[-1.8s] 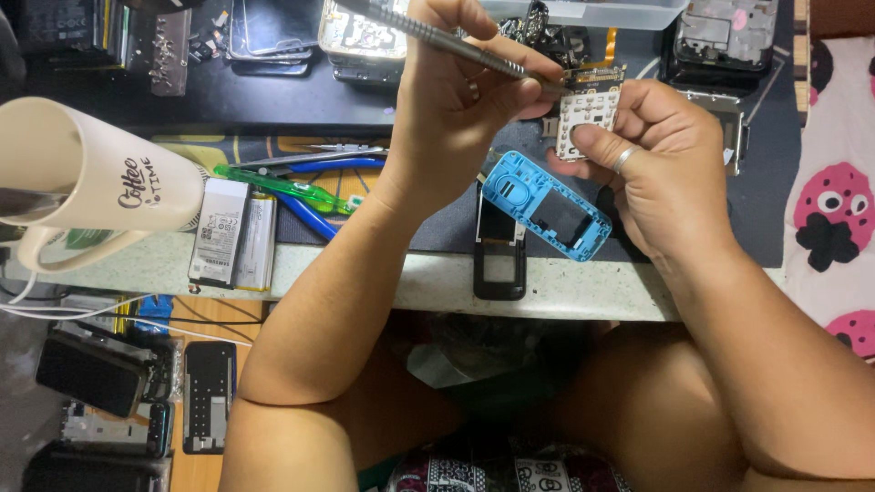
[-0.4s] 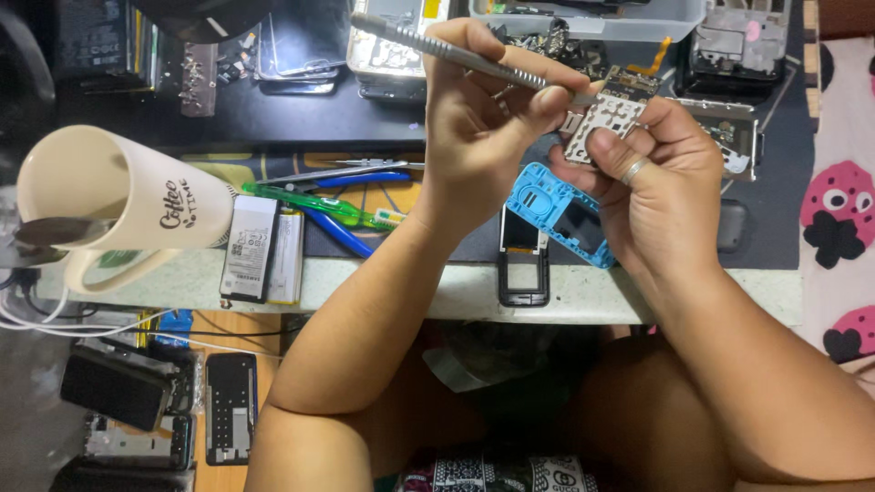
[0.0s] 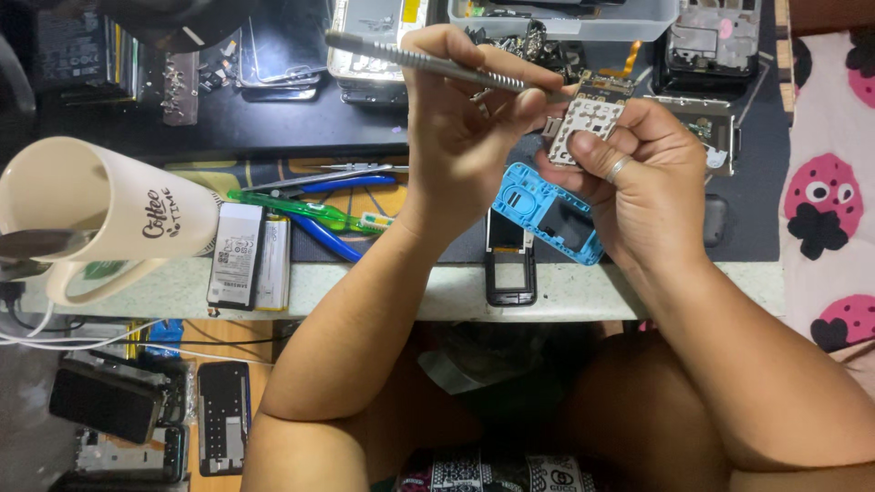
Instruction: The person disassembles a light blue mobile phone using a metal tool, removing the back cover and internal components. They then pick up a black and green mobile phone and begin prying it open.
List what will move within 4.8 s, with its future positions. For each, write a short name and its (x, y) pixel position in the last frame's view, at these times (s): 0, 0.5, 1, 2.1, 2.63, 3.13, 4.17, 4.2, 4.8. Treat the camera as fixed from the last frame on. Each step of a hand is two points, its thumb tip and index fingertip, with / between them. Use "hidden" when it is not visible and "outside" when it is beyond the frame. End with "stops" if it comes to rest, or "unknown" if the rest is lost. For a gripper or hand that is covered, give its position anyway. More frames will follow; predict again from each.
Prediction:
metal pry tool: (444, 67) (439, 70) (423, 81) (401, 75) (401, 89) (405, 88) hidden hidden hidden
circuit board with white keypad: (588, 123) (584, 124) (641, 100) hidden hidden hidden hidden hidden hidden
light blue phone housing: (550, 213) (550, 213) (550, 213) (590, 165) (467, 209) (575, 213) (585, 231) (587, 230) hidden
black phone front frame with screen: (510, 256) (510, 256) (510, 256) (510, 256) (490, 242) (609, 228) (612, 244) (616, 243) hidden
left hand: (534, 95)/(476, 70) (532, 98)/(477, 70) (500, 94)/(494, 84) (454, 50)/(448, 63) (457, 63)/(451, 86) (460, 62)/(447, 102) unknown
right hand: (579, 134)/(587, 119) (574, 132)/(584, 119) (627, 109)/(661, 96) (561, 218)/(606, 160) (485, 272)/(491, 202) (606, 272)/(593, 204) (612, 280)/(622, 218) (613, 280)/(622, 222) (581, 386)/(563, 347)

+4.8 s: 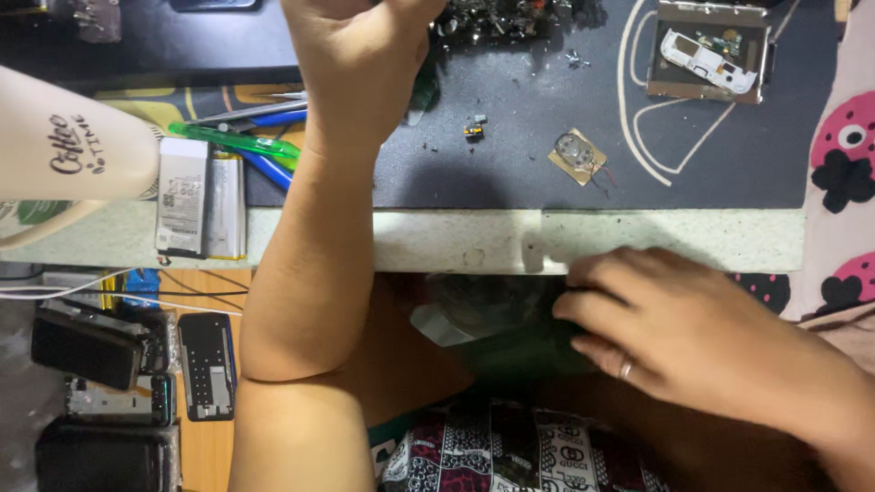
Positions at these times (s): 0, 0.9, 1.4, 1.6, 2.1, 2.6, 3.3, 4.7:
metal pry tool: hidden outside outside outside outside outside outside (556, 5)
circuit board with white keypad: hidden outside outside outside outside outside outside (623, 60)
small speaker on tan backing: (577, 154) (494, 143) hidden hidden hidden hidden hidden hidden
metal plate with white plastic piece: (708, 55) (708, 55) (708, 55) (708, 55) (708, 55) (705, 52) (692, 288) hidden
left hand: outside/(423, 23) outside outside outside outside outside outside (572, 96)/(571, 88)
right hand: (584, 347)/(566, 306) (503, 163)/(486, 124) (500, 169)/(467, 151) (497, 186)/(468, 170) (537, 341)/(486, 319) (643, 144)/(657, 68) (667, 249)/(623, 206) (621, 91)/(592, 91)

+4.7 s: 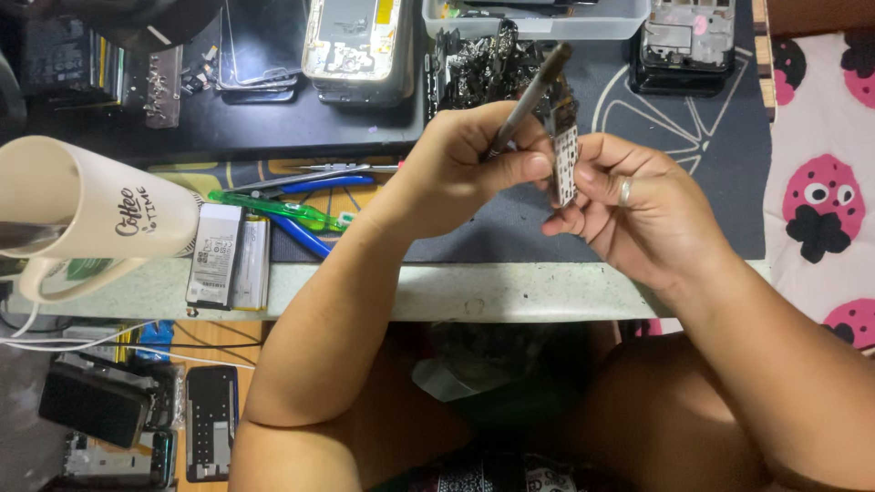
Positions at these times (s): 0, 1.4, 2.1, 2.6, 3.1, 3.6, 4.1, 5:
metal pry tool: (526, 102) (413, 64) (520, 114) (276, 177) (316, 168) (354, 193) (312, 165) hidden
circuit board with white keypad: (565, 153) (657, 126) (622, 172) (654, 149) (650, 128) stops
left hand: (544, 169)/(543, 162) (452, 59)/(447, 53) (496, 80)/(493, 68) (352, 71)/(338, 47) (379, 65)/(357, 76) (409, 90)/(374, 96) (388, 75)/(355, 82) (531, 210)/(505, 160)
right hand: (586, 164)/(562, 163) (698, 121)/(698, 113) (617, 190)/(620, 143) (652, 158)/(656, 126) unknown

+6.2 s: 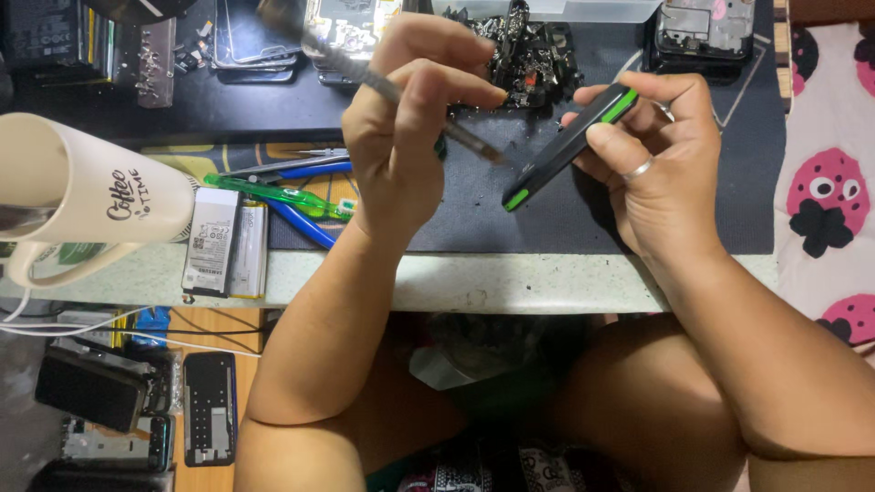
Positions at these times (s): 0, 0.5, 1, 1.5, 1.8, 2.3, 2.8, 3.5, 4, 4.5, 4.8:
metal pry tool: (390, 90) (489, 181) (487, 211) (555, 286) (472, 209) (461, 231) (519, 294) (453, 167) (464, 143) (449, 162) (473, 161)
black and green mobile phone: (570, 145) (592, 124) (593, 122) (590, 118) (591, 118) (594, 133) (593, 120) (580, 121) (572, 132) (590, 121) (607, 109)
left hand: (455, 83)/(498, 106) (569, 175)/(553, 152) (570, 183)/(558, 166) (569, 203)/(564, 210) (562, 183)/(551, 167) (571, 191)/(548, 160) (570, 200)/(563, 200) (554, 155)/(540, 137) (549, 130)/(536, 118) (551, 140)/(531, 122) (561, 194)/(545, 163)
right hand: (595, 130)/(633, 84) (603, 126)/(643, 82) (600, 126)/(636, 89) (597, 126)/(635, 88) (592, 130)/(627, 78) (576, 164)/(623, 102) (562, 177)/(616, 127) (571, 140)/(617, 100) (621, 94)/(633, 69) (659, 76)/(659, 80) (681, 69)/(669, 72)

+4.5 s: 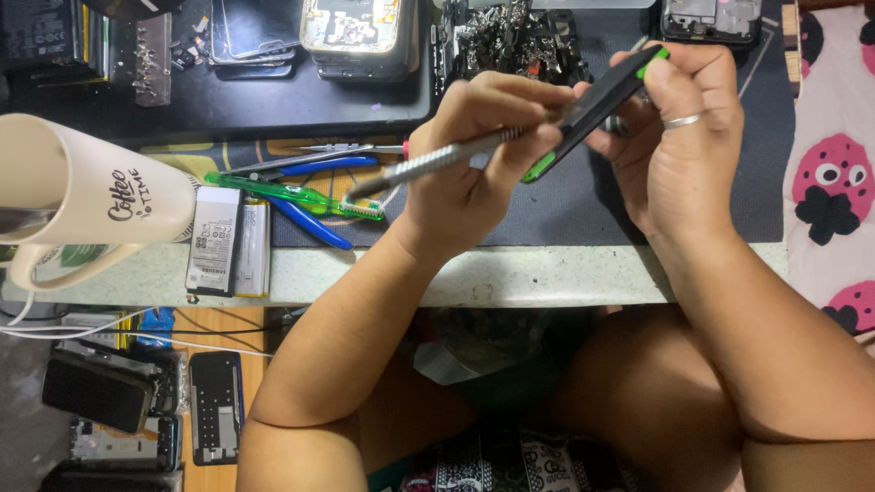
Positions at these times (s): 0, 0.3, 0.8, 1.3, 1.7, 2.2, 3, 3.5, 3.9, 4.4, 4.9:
metal pry tool: (451, 154) (475, 153) (412, 91) (412, 120) (448, 144) (487, 195) (514, 236) (512, 232) (496, 263) (523, 299) (485, 215)
black and green mobile phone: (593, 112) (611, 99) (536, 136) (601, 111) (600, 105) (631, 85) (636, 73) (640, 74) (664, 72) (683, 74) (643, 90)
left hand: (554, 130)/(533, 112) (565, 185)/(548, 154) (499, 96)/(486, 84) (498, 95)/(483, 76) (532, 114)/(524, 88) (578, 154)/(561, 135) (595, 197)/(567, 185) (593, 196)/(566, 184) (584, 184)/(554, 191) (576, 172)/(543, 199) (555, 149)/(531, 142)
right hand: (663, 64)/(663, 69) (686, 57)/(674, 60) (521, 175)/(571, 88) (663, 86)/(552, 92) (677, 77)/(559, 92) (721, 46)/(582, 77) (723, 46)/(607, 75) (723, 53)/(627, 67) (716, 77)/(734, 21) (710, 97)/(748, 48) (737, 60)/(624, 82)

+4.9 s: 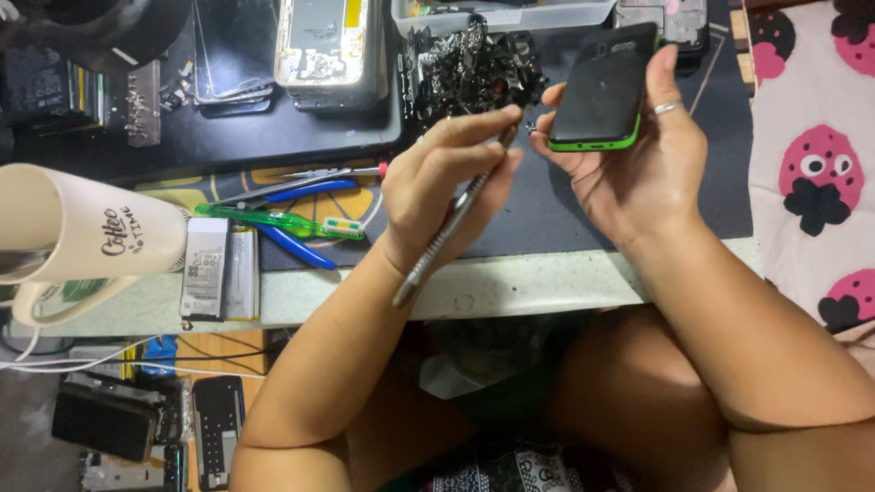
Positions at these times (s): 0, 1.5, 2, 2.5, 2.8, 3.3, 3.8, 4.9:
metal pry tool: (454, 219) (447, 213) (444, 211) (463, 242) (432, 213) (470, 216) (413, 168) (416, 185)
black and green mobile phone: (603, 87) (551, 83) (537, 79) (531, 92) (530, 96) (530, 80) (561, 79) (552, 108)
left hand: (518, 150)/(491, 145) (524, 151)/(498, 124) (525, 150)/(501, 123) (513, 144)/(492, 147) (508, 139)/(486, 139) (511, 121)/(496, 116) (495, 124)/(486, 101) (494, 135)/(479, 116)
right hand: (689, 52)/(583, 81) (519, 156)/(591, 18) (501, 175)/(564, 33) (495, 157)/(556, 64) (494, 160)/(556, 71) (493, 147)/(555, 53) (621, 72)/(560, 47) (560, 104)/(534, 81)

